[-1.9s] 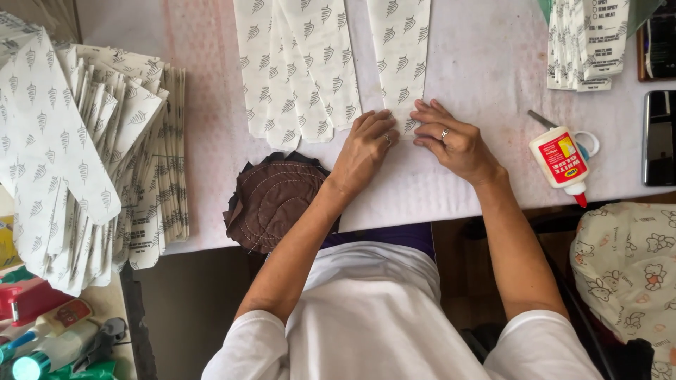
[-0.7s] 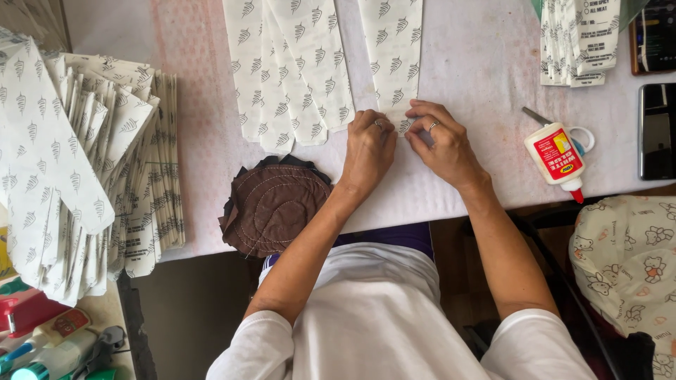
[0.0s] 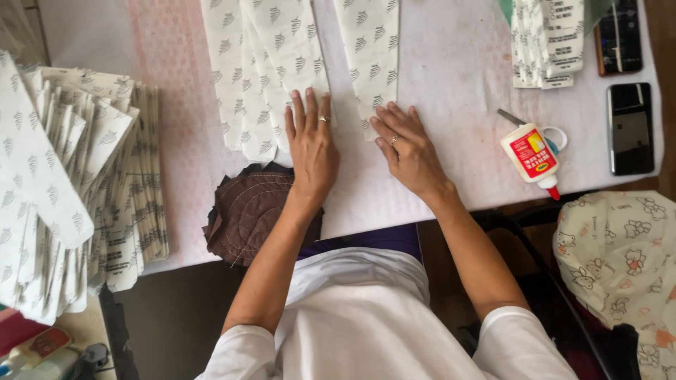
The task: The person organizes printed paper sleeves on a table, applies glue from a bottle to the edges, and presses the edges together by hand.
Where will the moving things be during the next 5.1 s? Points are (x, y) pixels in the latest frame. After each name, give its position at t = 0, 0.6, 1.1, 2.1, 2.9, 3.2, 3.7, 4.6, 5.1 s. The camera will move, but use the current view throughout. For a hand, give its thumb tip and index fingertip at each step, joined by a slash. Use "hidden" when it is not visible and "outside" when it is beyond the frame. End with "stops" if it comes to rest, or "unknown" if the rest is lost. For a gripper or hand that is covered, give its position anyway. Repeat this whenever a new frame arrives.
leaf-printed white paper sleeve: (370, 53) (460, 43) (460, 43) (460, 43) (460, 43) (468, 43) (472, 42) (468, 61) (468, 61)
leaf-printed white paper sleeve: (289, 55) (382, 47) (391, 56) (391, 57) (391, 54) (424, 48) (425, 61) stops
leaf-printed white paper sleeve: (266, 72) (266, 72) (266, 72) (266, 72) (266, 72) (266, 72) (266, 72) (354, 40) (361, 49)
left hand: (316, 126)/(326, 96) (391, 136)/(392, 118) (394, 140)/(392, 134) (394, 135)/(392, 136) (386, 136)/(394, 115) (409, 125)/(419, 105) (405, 126)/(408, 99) (380, 109)/(365, 78) (368, 143)/(367, 129)
right hand: (378, 137)/(370, 119) (427, 129)/(425, 115) (411, 140)/(410, 130) (409, 132)/(416, 135) (441, 121)/(438, 111) (463, 116)/(467, 96) (469, 118)/(473, 97) (419, 139)/(421, 126) (402, 140)/(402, 126)

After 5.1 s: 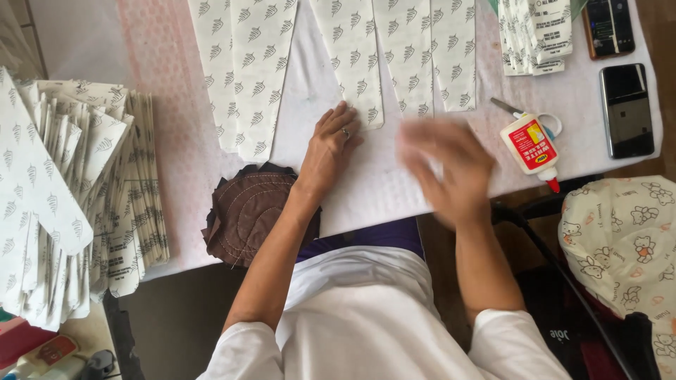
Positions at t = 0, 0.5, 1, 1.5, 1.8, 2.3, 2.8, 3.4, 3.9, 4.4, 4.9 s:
leaf-printed white paper sleeve: (351, 44) (353, 49) (355, 57) (370, 118) (371, 136) (370, 136) (370, 134) (353, 77) (361, 44) (370, 44) (375, 45)
left hand: (362, 137)/(360, 123) (365, 134)/(362, 127) (376, 150)/(369, 139) (394, 216)/(380, 196) (388, 221)/(384, 212) (386, 214)/(383, 214) (377, 215)/(384, 202) (376, 157)/(377, 135) (371, 118)/(375, 91) (376, 116)/(382, 90) (328, 120)/(345, 84)
right hand: (393, 130)/(392, 115) (380, 134)/(380, 123) (383, 150)/(385, 137) (393, 217)/(396, 194) (400, 217)/(400, 212) (397, 213)/(402, 213) (405, 204)/(407, 184) (394, 125)/(398, 127) (405, 107)/(403, 89) (414, 108)/(415, 85) (455, 109)/(462, 84)

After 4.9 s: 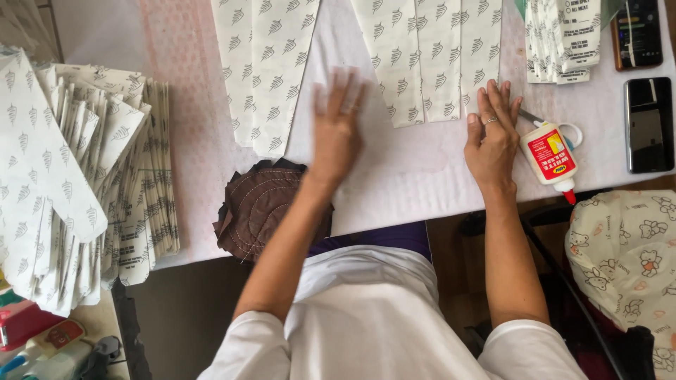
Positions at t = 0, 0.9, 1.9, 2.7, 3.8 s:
leaf-printed white paper sleeve: (280, 72) (347, 46) (351, 53) stops
leaf-printed white paper sleeve: (238, 64) (238, 64) (238, 64) (238, 64) (251, 56)
left hand: (342, 119)/(361, 83) (369, 91)/(361, 79) (368, 128)/(362, 128) (362, 131)/(370, 107) (263, 132)/(274, 101)
right hand: (471, 113)/(480, 88) (399, 122)/(395, 104) (376, 128)/(381, 128) (403, 124)/(400, 111) (385, 125)/(378, 116)

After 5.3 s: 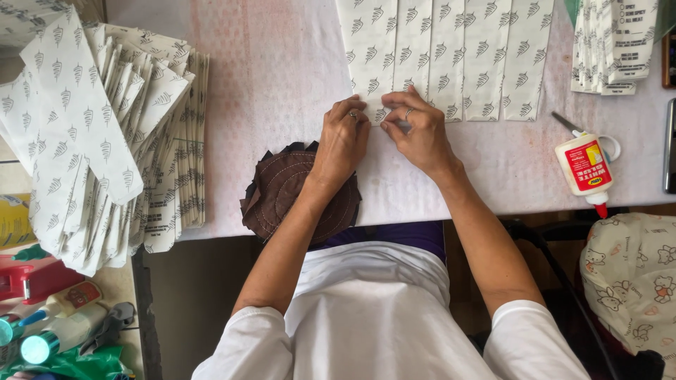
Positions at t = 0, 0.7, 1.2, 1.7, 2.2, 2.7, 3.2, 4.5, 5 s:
leaf-printed white paper sleeve: (371, 44) (360, 46) stops
bunch of leaf-printed paper sleeves: (82, 106) (82, 106) (80, 117) (80, 89) (264, 76) (249, 77) stops
leaf-printed white paper sleeve: hidden hidden hidden hidden (309, 52) (318, 48) (326, 52) stops
left hand: (369, 121)/(365, 124) (331, 116)/(343, 103) (142, 137)/(53, 147) (84, 150)/(75, 122) (331, 91)/(286, 61) (333, 96)/(323, 56) (335, 131)/(331, 122) (335, 129)/(330, 127) (335, 124)/(331, 120)
right hand: (379, 121)/(386, 122) (384, 123)/(382, 118) (386, 120)/(379, 114) (383, 120)/(376, 115) (385, 122)/(378, 117) (386, 122)/(375, 113) (365, 122)/(354, 110) (345, 125)/(351, 126) (343, 120)/(350, 122)

